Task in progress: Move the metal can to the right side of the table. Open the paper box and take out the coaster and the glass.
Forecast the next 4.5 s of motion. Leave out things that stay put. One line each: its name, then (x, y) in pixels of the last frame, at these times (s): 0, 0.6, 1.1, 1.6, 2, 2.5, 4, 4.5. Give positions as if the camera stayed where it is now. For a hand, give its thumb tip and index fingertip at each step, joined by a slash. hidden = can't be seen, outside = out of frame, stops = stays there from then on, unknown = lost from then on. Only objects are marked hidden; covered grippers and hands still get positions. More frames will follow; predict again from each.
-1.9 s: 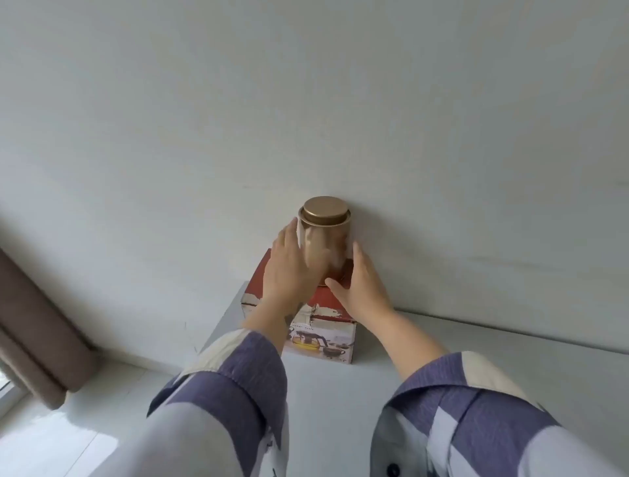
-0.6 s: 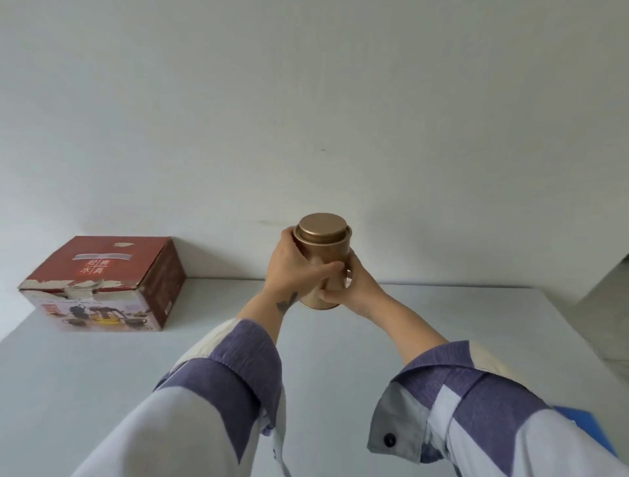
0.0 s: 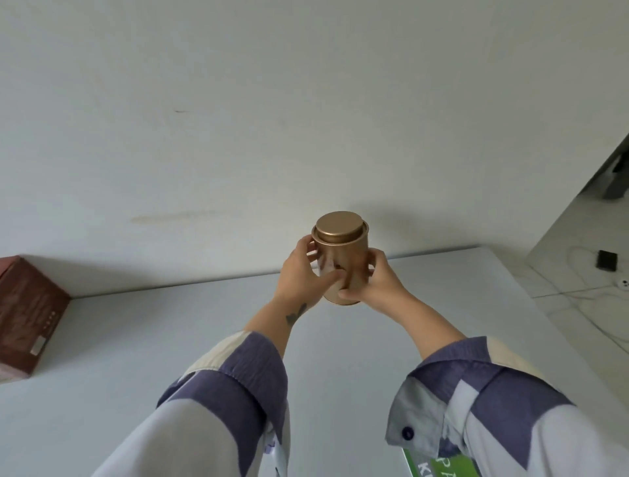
red cardboard tea set box: (25, 317) (25, 317) (25, 317) (25, 317) (25, 317) (25, 317) outside (5, 344)
left hand: (342, 273)/(320, 237) (356, 271)/(328, 241) (336, 283)/(311, 247) (170, 333)/(156, 289) outside outside outside outside
right hand: (336, 292)/(359, 253) (342, 284)/(362, 251) (361, 306)/(393, 255) (254, 374)/(275, 309) outside/(17, 377) outside outside outside

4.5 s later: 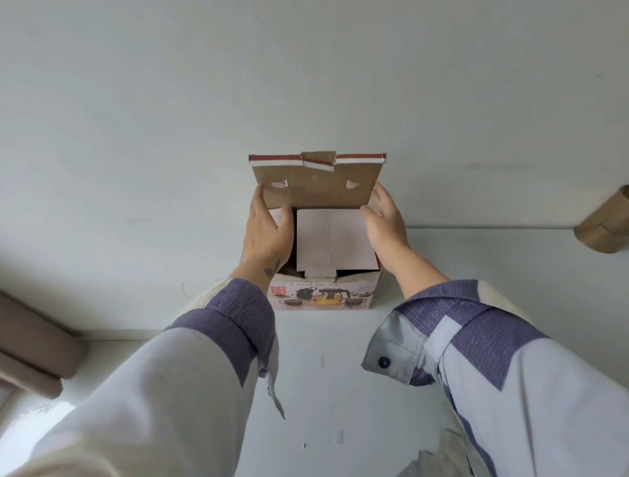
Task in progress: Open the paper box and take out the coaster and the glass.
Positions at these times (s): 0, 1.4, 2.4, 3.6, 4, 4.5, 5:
red cardboard tea set box: (322, 256) (308, 262) stops
light round wooden coaster: hidden hidden (332, 234) (328, 230) (327, 230) (412, 230) (502, 252)
left hand: (285, 204)/(261, 181) (278, 249)/(259, 226) (276, 250)/(258, 229) (282, 248)/(241, 237) (278, 247)/(242, 237) (350, 237)/(341, 221) (475, 313)/(444, 276)
right hand: (365, 207)/(374, 181) (338, 256)/(338, 229) (371, 257)/(359, 276) (309, 239)/(336, 218) (310, 248)/(330, 219) (393, 242)/(416, 220) (485, 263)/(504, 244)

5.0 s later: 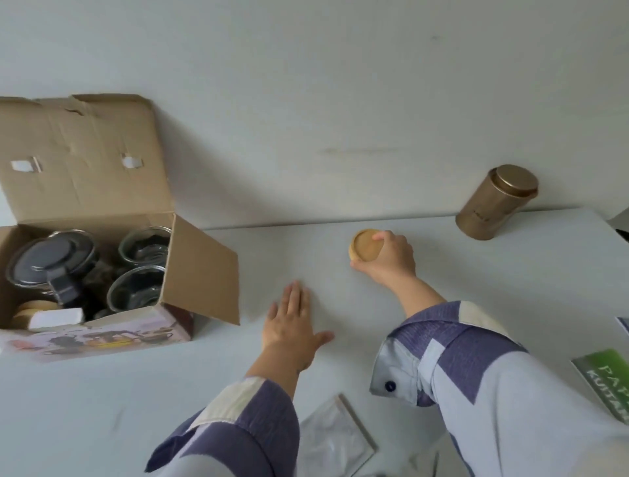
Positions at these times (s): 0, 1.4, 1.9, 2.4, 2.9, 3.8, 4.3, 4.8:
light round wooden coaster: (370, 247) (384, 232) stops
darker round wooden coaster: (35, 313) (35, 313) (35, 313) (20, 309) (12, 290) (85, 267) (281, 243) (323, 238)
left hand: (331, 323)/(303, 280) (97, 277)/(107, 255) outside outside outside (41, 279)/(32, 253) (226, 281)/(237, 252) (290, 317)/(259, 271)
right hand: (351, 261)/(375, 237) (177, 261)/(176, 243) (19, 305)/(23, 298) (20, 296)/(35, 290) outside/(2, 269) (27, 295)/(51, 269) (261, 271)/(289, 227) (307, 252)/(325, 229)

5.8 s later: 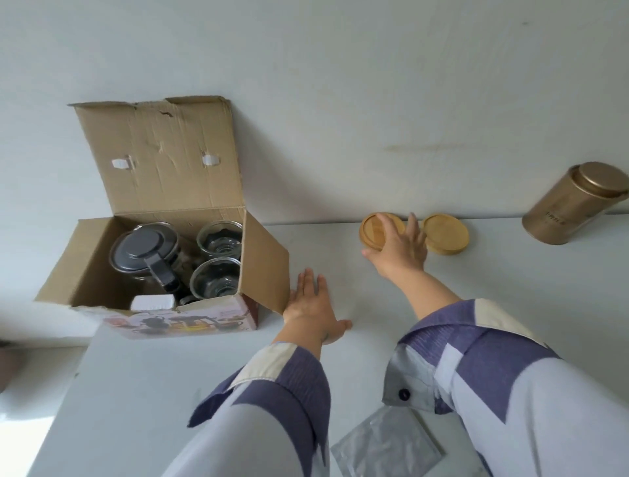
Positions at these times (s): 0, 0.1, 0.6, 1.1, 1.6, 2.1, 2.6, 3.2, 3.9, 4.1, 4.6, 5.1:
glass cup with black handle: (216, 279) (216, 279) (216, 279) (217, 277) (217, 275) (304, 261) (402, 322) (415, 311) stops
left hand: (347, 318)/(318, 270) (338, 314)/(325, 270) (157, 268)/(136, 236) (153, 283)/(123, 248) (158, 286)/(126, 247) (235, 287)/(229, 244) (345, 380)/(324, 329) (346, 381)/(325, 331) (218, 314)/(248, 291) (147, 288)/(148, 251) (122, 285)/(102, 251) (124, 285)/(102, 250)
right hand: (364, 249)/(380, 214) (360, 249)/(371, 215) (201, 257)/(211, 235) (210, 284)/(233, 255) (180, 282)/(230, 252) (269, 268)/(318, 243) (380, 333)/(421, 306) (390, 324)/(434, 293) (308, 290)/(307, 253) (205, 279)/(200, 261) (213, 289)/(221, 276) (209, 292)/(217, 283)

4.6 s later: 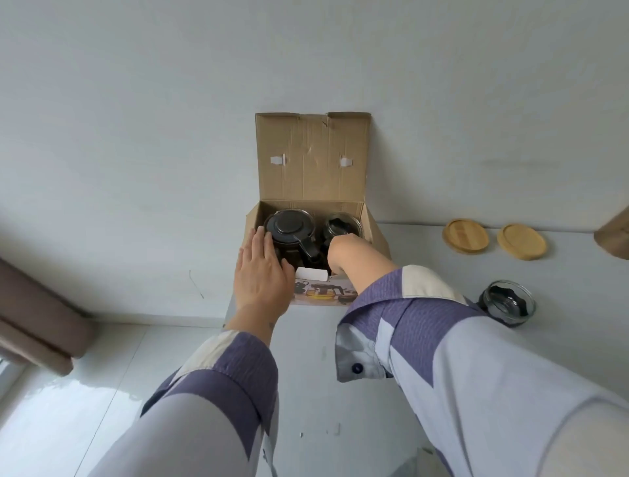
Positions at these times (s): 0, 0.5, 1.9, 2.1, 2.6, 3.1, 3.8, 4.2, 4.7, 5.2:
glass cup with black handle: hidden hidden (448, 247) (493, 284) (534, 354) stops
left hand: (283, 253)/(264, 226) (284, 254)/(264, 225) (350, 258)/(337, 226) (425, 313)/(419, 277) (447, 386)/(418, 338) (446, 386)/(417, 339) (449, 385)/(418, 334) (384, 278)/(382, 257) (293, 244)/(271, 214) (293, 249)/(269, 218)
right hand: (344, 265)/(341, 257) (340, 268)/(339, 262) (422, 246)/(450, 231) (469, 285)/(496, 269) (513, 357)/(540, 343) (508, 356)/(539, 344) (533, 360)/(597, 335) (464, 279)/(479, 254) (347, 240)/(365, 234) (348, 238)/(365, 232)

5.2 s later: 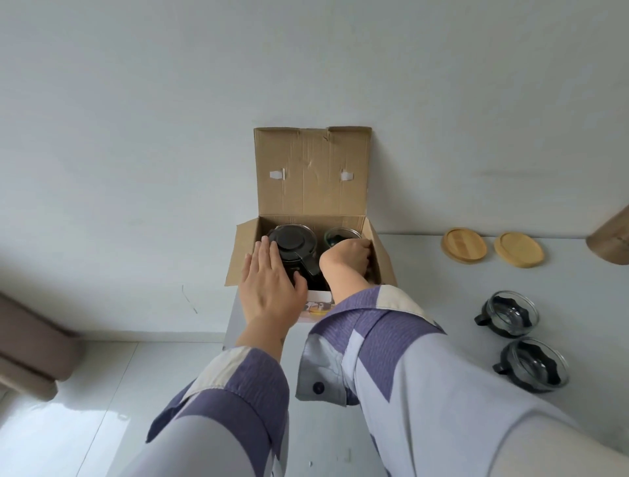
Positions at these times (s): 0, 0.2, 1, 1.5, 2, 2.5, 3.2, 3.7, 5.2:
glass cup with black handle: (342, 241) (341, 240) (353, 225) (509, 247) (592, 307) (574, 314) stops
left hand: (295, 266)/(269, 235) (295, 266)/(269, 234) (298, 265)/(272, 235) (423, 272)/(411, 236) (478, 351)/(459, 314) (479, 356)/(457, 319) (472, 351)/(455, 317) (383, 282)/(392, 247) (293, 271)/(270, 239)
right hand: (350, 252)/(366, 245) (355, 248)/(366, 242) (332, 241)/(374, 210) (474, 255)/(518, 245) (557, 309)/(601, 304) (542, 314)/(590, 314) (580, 350)/(626, 325) (476, 281)/(478, 247) (343, 255)/(345, 230)

